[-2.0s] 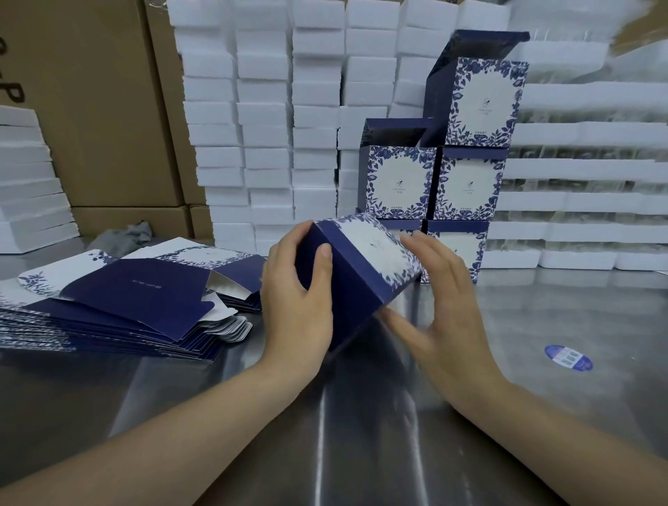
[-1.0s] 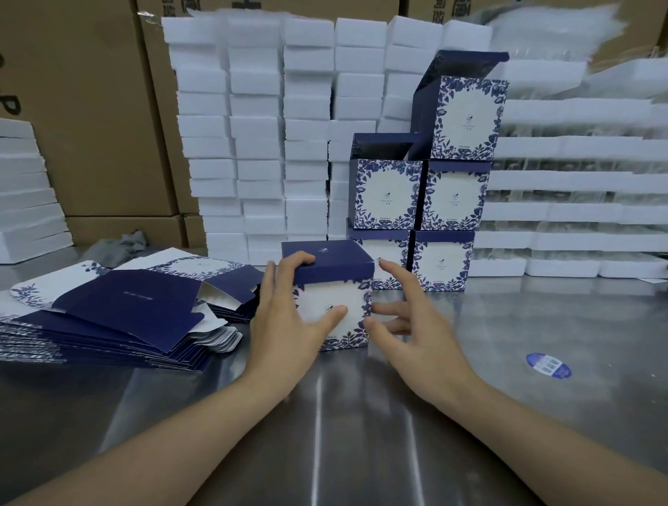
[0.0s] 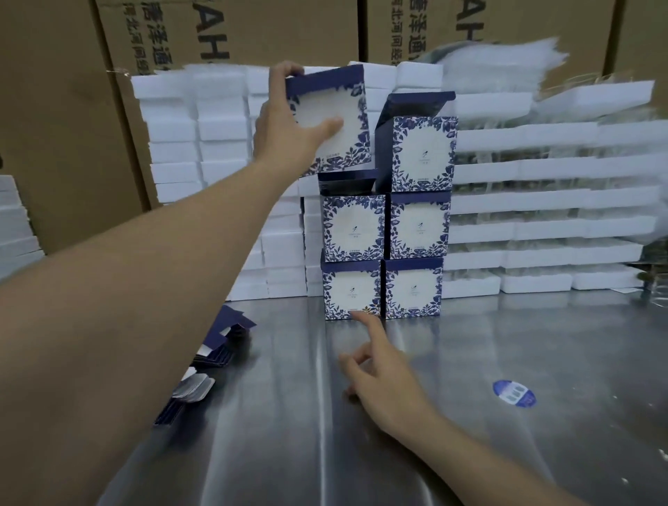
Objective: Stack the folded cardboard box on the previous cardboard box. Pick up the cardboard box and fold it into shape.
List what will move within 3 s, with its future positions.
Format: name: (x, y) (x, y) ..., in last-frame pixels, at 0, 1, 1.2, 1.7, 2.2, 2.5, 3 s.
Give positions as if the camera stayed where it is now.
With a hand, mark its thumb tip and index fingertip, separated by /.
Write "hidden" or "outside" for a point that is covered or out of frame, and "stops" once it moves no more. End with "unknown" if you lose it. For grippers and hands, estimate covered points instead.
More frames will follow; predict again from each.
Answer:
navy and white floral cardboard box: (328, 122) (351, 155) stops
navy and white floral cardboard box: (221, 323) (221, 323) (221, 323) (221, 323) (115, 343) (114, 324) (184, 281)
left hand: (340, 121)/(301, 77) (353, 185)/(312, 149) (351, 195)/(303, 174) (330, 391)/(334, 370) (180, 340)/(151, 304) (143, 321)/(131, 286) (169, 316)/(200, 265)
right hand: (342, 357)/(343, 316) (343, 365)/(339, 345) (346, 365)/(340, 353) (339, 376)/(338, 390) (336, 374)/(339, 388) (335, 374)/(336, 388) (362, 319)/(333, 352)

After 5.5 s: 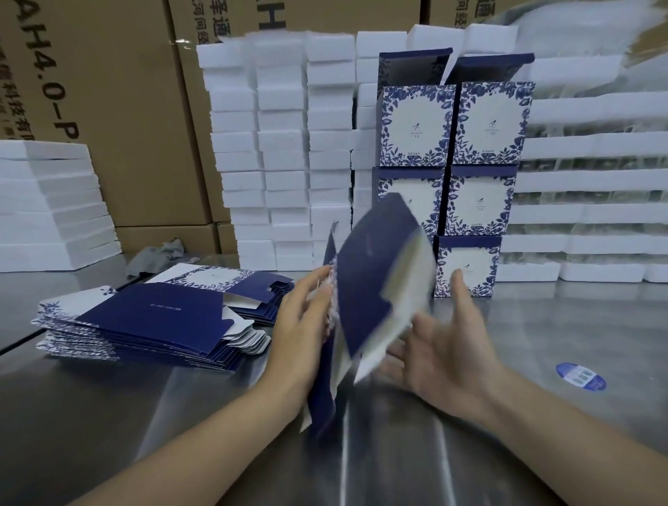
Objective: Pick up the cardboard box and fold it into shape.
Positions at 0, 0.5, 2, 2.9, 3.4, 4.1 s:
navy and white floral cardboard box: (360, 297) (364, 311) (361, 302) (362, 296) (359, 297) (392, 267)
left hand: (332, 281)/(337, 269) (307, 291)/(308, 276) (307, 329)/(349, 282) (327, 321)/(362, 294) (315, 323)/(350, 277) (312, 284)/(311, 237)
right hand: (444, 269)/(375, 284) (429, 271)/(409, 246) (376, 339)/(385, 274) (381, 341)/(384, 295) (392, 326)/(401, 309) (426, 304)/(419, 327)

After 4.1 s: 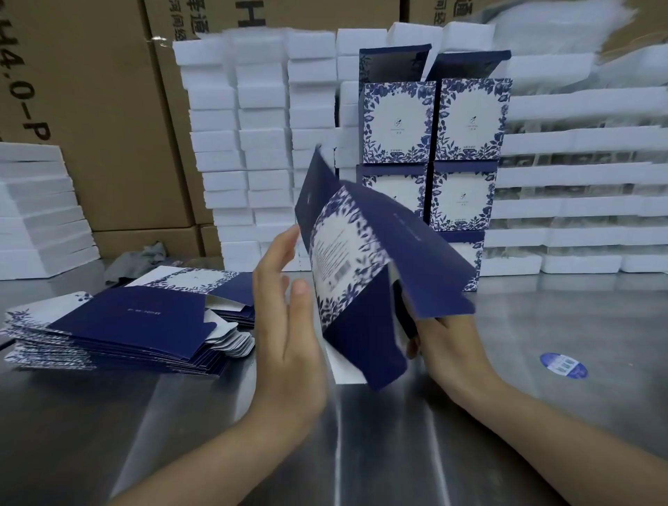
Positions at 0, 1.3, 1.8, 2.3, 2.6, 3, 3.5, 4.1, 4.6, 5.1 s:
navy and white floral cardboard box: (376, 261) (381, 247) (376, 255) (385, 254) (387, 251) (390, 262) (388, 259) (391, 262) (392, 264) (369, 264)
left hand: (295, 281)/(293, 233) (333, 293)/(373, 319) (326, 301)/(370, 321) (333, 304)/(369, 319) (348, 300)/(365, 352) (341, 302)/(370, 341) (337, 298)/(368, 341) (342, 303)/(372, 330) (341, 299)/(368, 337) (322, 291)/(374, 308)
right hand: (412, 299)/(406, 322) (372, 309)/(371, 347) (371, 310)/(372, 341) (366, 308)/(372, 347) (357, 312)/(360, 338) (373, 313)/(368, 344) (371, 310)/(366, 344) (371, 306)/(368, 338) (361, 312)/(360, 339) (373, 303)/(373, 329)

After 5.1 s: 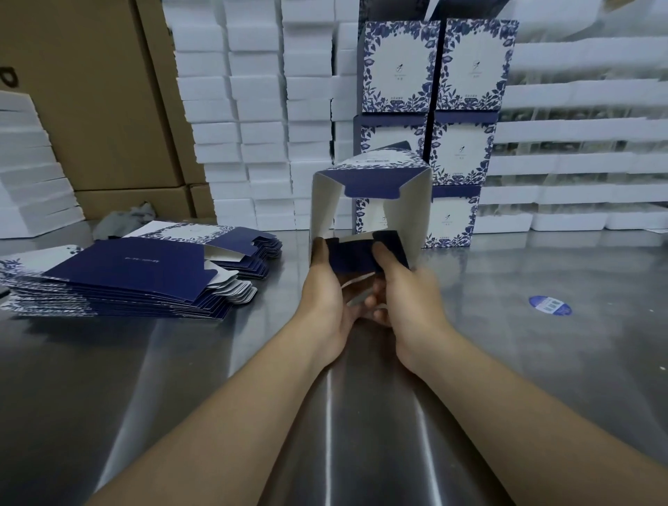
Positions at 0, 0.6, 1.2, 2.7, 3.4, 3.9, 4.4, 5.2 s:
navy and white floral cardboard box: (372, 209) (356, 218) (355, 208) (392, 201) (366, 231) (395, 223) (398, 235) (361, 191)
left hand: (323, 237)/(375, 252) (310, 252)/(335, 245) (336, 248)/(338, 235) (370, 251)/(380, 287) (331, 257)/(286, 203) (343, 225)/(350, 209) (375, 226)/(356, 202) (318, 233)/(314, 213)
right hand: (375, 247)/(375, 272) (380, 233)/(403, 246) (387, 222)/(381, 239) (370, 252)/(373, 281) (411, 248)/(411, 279) (437, 181)/(451, 178) (442, 169)/(451, 195) (384, 238)/(415, 175)

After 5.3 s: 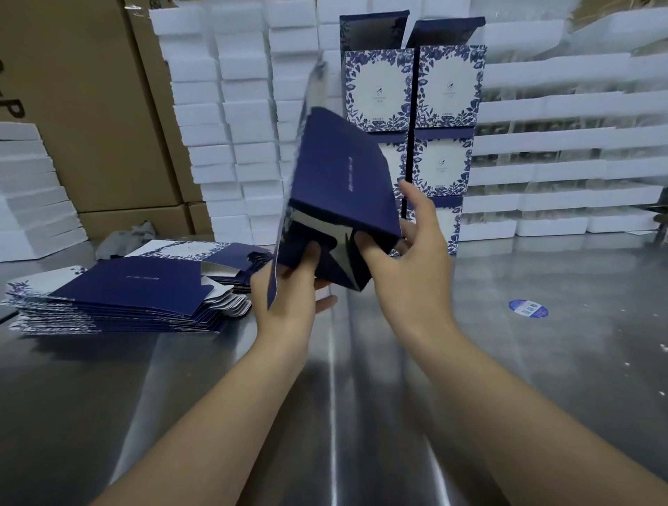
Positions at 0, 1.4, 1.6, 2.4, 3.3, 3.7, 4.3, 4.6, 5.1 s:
navy and white floral cardboard box: (339, 198) (323, 214) (328, 223) (298, 263) (335, 229) (345, 209) (356, 216) (366, 218) (336, 243)
left hand: (313, 248)/(311, 237) (315, 245)/(340, 275) (337, 263)/(357, 292) (325, 278)/(314, 268) (354, 245)/(374, 254) (342, 232)/(295, 214) (318, 231)/(299, 198) (320, 265)/(323, 193) (330, 223)/(308, 219)
right hand: (362, 234)/(399, 184) (374, 243)/(372, 236) (386, 254)/(374, 259) (334, 284)/(350, 239) (376, 251)/(382, 228) (382, 247)/(379, 231) (375, 229)/(370, 245) (447, 188)/(371, 242) (365, 267)/(367, 217)

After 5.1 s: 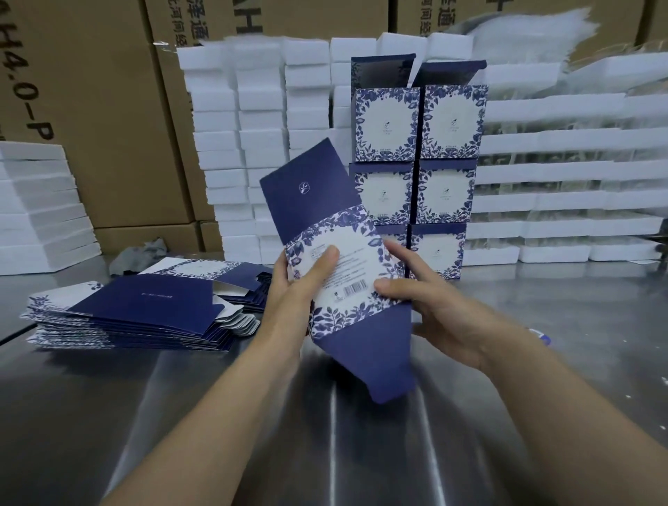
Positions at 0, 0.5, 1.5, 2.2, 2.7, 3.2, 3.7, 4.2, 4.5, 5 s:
navy and white floral cardboard box: (344, 269) (334, 266) (299, 237) (294, 249) (290, 251) (332, 243) (358, 243) (357, 248) (358, 249) (354, 270)
left hand: (339, 250)/(318, 244) (297, 239)/(317, 251) (282, 224)/(294, 235) (248, 286)/(289, 291) (288, 255)/(322, 254) (317, 261)/(347, 271) (329, 231)/(349, 237) (348, 267)/(343, 250) (296, 236)/(341, 237) (310, 224)/(334, 242)
right hand: (372, 293)/(375, 245) (354, 294)/(377, 236) (382, 243)/(384, 207) (302, 289)/(336, 206) (322, 326)/(302, 268) (331, 260)/(382, 200) (365, 267)/(396, 223) (364, 270)/(394, 226) (398, 223)/(389, 238) (396, 295)/(395, 258)

